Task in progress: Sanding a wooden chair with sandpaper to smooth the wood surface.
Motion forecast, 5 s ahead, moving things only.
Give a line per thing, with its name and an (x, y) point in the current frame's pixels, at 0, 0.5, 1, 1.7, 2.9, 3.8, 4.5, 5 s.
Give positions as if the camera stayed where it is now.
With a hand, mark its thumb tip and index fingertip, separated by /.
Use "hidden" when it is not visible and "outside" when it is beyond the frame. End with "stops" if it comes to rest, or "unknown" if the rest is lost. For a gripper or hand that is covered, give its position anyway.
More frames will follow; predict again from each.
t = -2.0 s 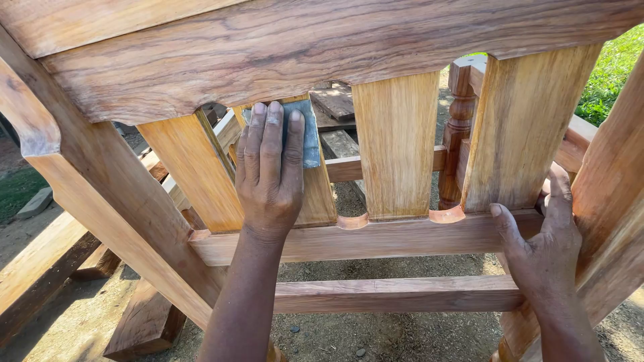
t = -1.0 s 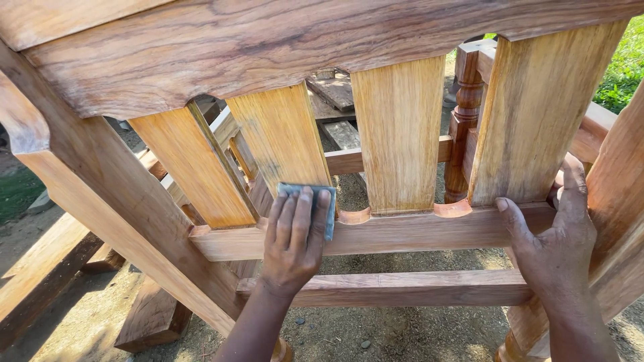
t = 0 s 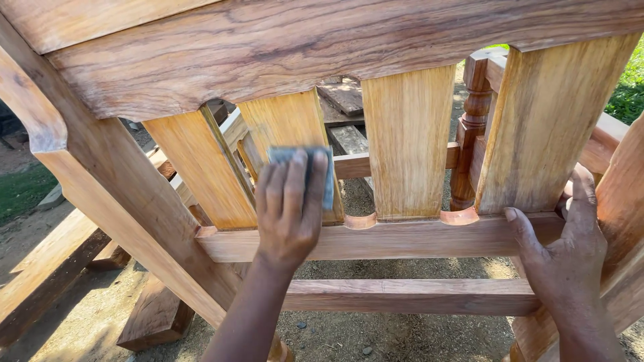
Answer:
folded blue-gray sandpaper: (305, 174) (300, 135) (301, 145) (264, 147) (299, 188) (289, 173) (278, 204) (282, 217)
left hand: (317, 176)/(321, 155) (312, 146)/(315, 117) (312, 152)/(316, 125) (277, 156)/(272, 131) (315, 190)/(314, 174) (304, 174)/(306, 154) (287, 212)/(288, 189) (278, 208)/(276, 191)
right hand: (510, 213)/(571, 166) (507, 211)/(568, 166) (506, 210)/(565, 162) (509, 213)/(541, 202) (507, 208)/(548, 190) (508, 210)/(565, 165) (511, 211)/(559, 169) (513, 210)/(552, 195)

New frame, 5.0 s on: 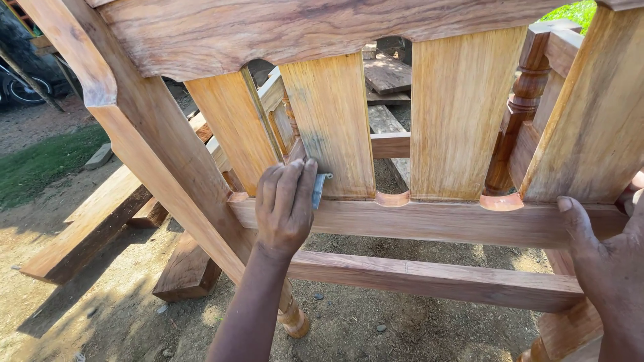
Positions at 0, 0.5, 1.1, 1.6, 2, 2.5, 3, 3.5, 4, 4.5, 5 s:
folded blue-gray sandpaper: (312, 187) (311, 204) (312, 190) (328, 196) (337, 194) (343, 209) (348, 213) (348, 199) (350, 193) (355, 199) (366, 212)
left hand: (309, 179)/(309, 160) (314, 205)/(316, 186) (320, 188)/(317, 173) (336, 193)/(336, 179) (342, 195)/(343, 177) (348, 208)/(349, 191) (352, 213)/(355, 194) (358, 193)/(358, 179) (355, 191)/(356, 175) (363, 197)/(364, 179) (370, 215)/(374, 193)
right hand: (562, 200)/(611, 187) (555, 206)/(597, 195) (558, 210)/(577, 210) (564, 212)/(572, 220) (566, 202)/(572, 204) (561, 196)/(593, 194) (561, 197)/(601, 190) (559, 198)/(608, 181) (557, 199)/(606, 182) (559, 201)/(636, 160) (561, 201)/(636, 157)

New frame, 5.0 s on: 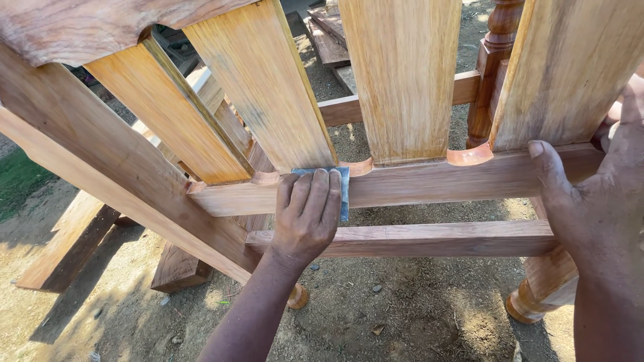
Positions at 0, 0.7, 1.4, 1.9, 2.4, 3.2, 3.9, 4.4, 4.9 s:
folded blue-gray sandpaper: (325, 190) (294, 172) (282, 188) (271, 172) (284, 159) (314, 189) (261, 110) (282, 105) (315, 187)
left hand: (331, 191)/(330, 168) (303, 169)/(299, 150) (290, 181)/(286, 165) (283, 170)/(276, 151) (296, 157)/(288, 138) (321, 192)/(320, 168) (278, 99)/(264, 75) (295, 100)/(287, 74) (324, 193)/(324, 168)
right hand: (535, 148)/(615, 85) (531, 149)/(598, 110) (537, 146)/(551, 132) (541, 145)/(543, 137) (542, 144)/(542, 140) (543, 144)/(548, 136) (539, 148)/(556, 144) (542, 145)/(546, 147) (536, 144)/(548, 142)

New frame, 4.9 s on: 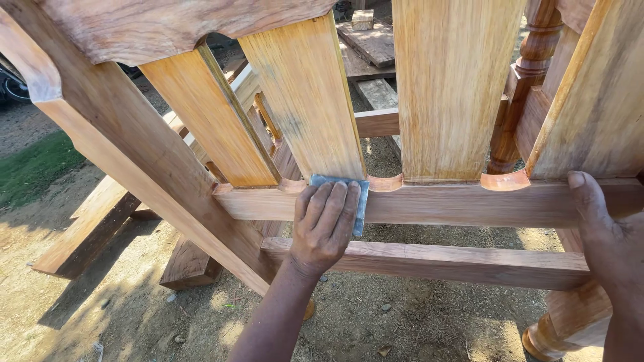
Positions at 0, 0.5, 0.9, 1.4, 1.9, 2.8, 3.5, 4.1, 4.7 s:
folded blue-gray sandpaper: (343, 202) (268, 79) (303, 167) (285, 167) (258, 105) (312, 62) (344, 158) (319, 73) (347, 197)
left hand: (351, 209)/(355, 184) (271, 75)/(262, 47) (319, 165)/(312, 144) (302, 156)/(291, 143) (267, 102)/(256, 76) (319, 62)/(317, 25) (354, 157)/(361, 139) (328, 69)/(329, 41) (356, 197)/(364, 175)
right hand: (574, 179)/(586, 177) (570, 181)/(571, 186) (578, 179)/(568, 179) (574, 178)/(565, 174) (581, 179)/(563, 175) (584, 172)/outside (581, 178)/outside (580, 175)/outside (585, 178)/outside

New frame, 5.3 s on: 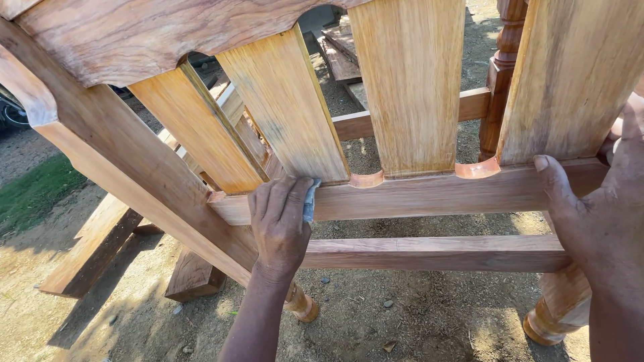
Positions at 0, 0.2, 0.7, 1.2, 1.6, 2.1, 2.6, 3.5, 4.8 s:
folded blue-gray sandpaper: (305, 198) (306, 199) (328, 195) (345, 192) (339, 198) (329, 196) (328, 199) (341, 194) (305, 198)
left hand: (302, 204)/(310, 179) (301, 201)/(306, 178) (328, 188)/(326, 172) (347, 179)/(342, 169) (339, 186)/(333, 175) (335, 188)/(330, 174) (334, 190)/(329, 177) (343, 186)/(338, 171) (308, 195)/(304, 178)
right hand: (539, 163)/(603, 109) (539, 166)/(607, 116) (535, 159)/(586, 137) (540, 161)/(586, 140) (532, 158)/(577, 141) (540, 163)/(568, 158) (534, 157)/(542, 154) (533, 156)/(542, 155) (531, 156)/(530, 143)

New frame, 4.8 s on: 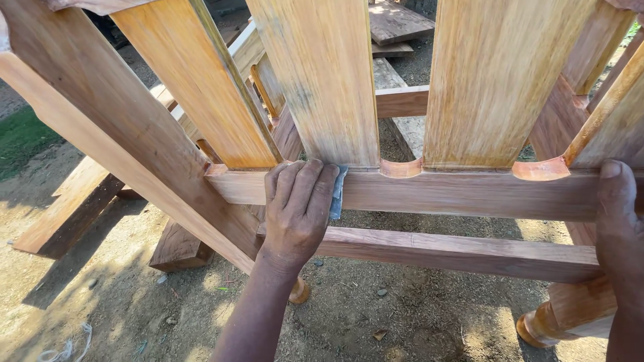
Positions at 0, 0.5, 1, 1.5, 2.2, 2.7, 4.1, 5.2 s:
folded blue-gray sandpaper: (327, 188) (311, 183) (313, 117) (359, 148) (377, 175) (358, 18) (344, 186) (286, 89)
left hand: (330, 185)/(329, 164) (318, 174)/(313, 157) (318, 102)/(311, 82) (366, 128)/(364, 111) (387, 171)/(392, 152) (364, 2)/outside (355, 196)/(358, 172) (296, 87)/(291, 54)
right hand: (606, 166)/(598, 150) (611, 162)/(580, 155) (608, 169)/(606, 165) (616, 172)/outside outside (643, 168)/outside (621, 169)/(604, 157) (609, 170)/(608, 177)

